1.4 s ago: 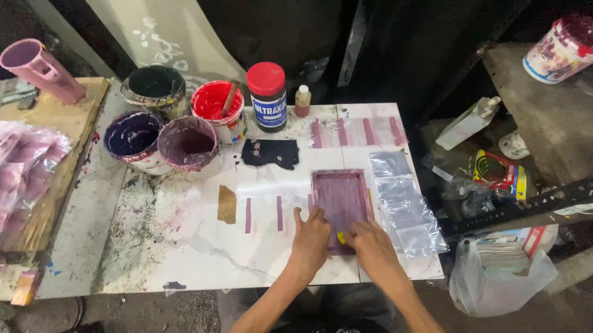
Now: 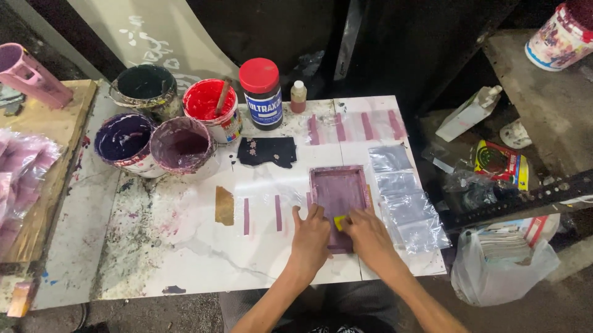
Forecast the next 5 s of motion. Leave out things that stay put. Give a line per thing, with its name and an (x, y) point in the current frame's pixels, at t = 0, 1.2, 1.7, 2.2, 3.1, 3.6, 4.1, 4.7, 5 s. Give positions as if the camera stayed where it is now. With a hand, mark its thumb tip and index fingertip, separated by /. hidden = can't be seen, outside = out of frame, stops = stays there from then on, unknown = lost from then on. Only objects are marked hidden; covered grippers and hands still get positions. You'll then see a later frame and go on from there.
small yellow squeegee: (341, 222) (334, 183) (343, 240) (353, 194) (337, 173) stops
left hand: (329, 254)/(322, 234) (327, 258)/(323, 230) (326, 252)/(323, 235) (326, 251)/(323, 235) (331, 256)/(322, 229) (284, 231)/(293, 222) (287, 232)/(293, 236) stops
right hand: (354, 230)/(351, 231) (342, 184)/(338, 190) (359, 245)/(345, 239) (364, 195)/(349, 190) (367, 177)/(359, 172) (372, 229)/(376, 213) (371, 236)/(372, 213) stops

